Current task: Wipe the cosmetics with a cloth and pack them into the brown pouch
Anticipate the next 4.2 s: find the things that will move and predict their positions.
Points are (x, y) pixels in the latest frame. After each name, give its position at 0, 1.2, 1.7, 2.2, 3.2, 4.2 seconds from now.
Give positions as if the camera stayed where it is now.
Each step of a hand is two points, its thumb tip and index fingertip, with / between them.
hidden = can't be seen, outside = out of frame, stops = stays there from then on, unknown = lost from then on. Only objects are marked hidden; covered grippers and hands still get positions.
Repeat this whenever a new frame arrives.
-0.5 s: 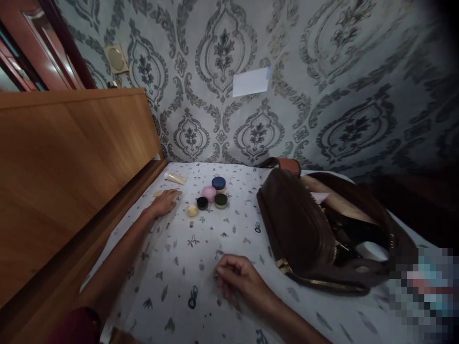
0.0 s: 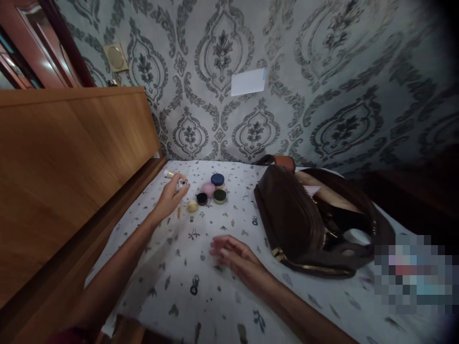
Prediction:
makeup brush with beige handle: (179, 206) (225, 244) (218, 251) (233, 242) (237, 234) (243, 251)
small white cloth: (181, 183) (205, 236) (198, 242) (221, 229) (228, 235) (231, 258)
left hand: (188, 185)/(187, 183) (212, 215)/(208, 228) (214, 216)/(206, 231) (229, 230)/(221, 218) (225, 225)/(226, 218) (241, 258)/(243, 240)
right hand: (220, 247)/(214, 243) (232, 256)/(232, 251) (229, 266)/(222, 256) (233, 257)/(232, 252) (238, 252)/(234, 246) (242, 251)/(234, 246)

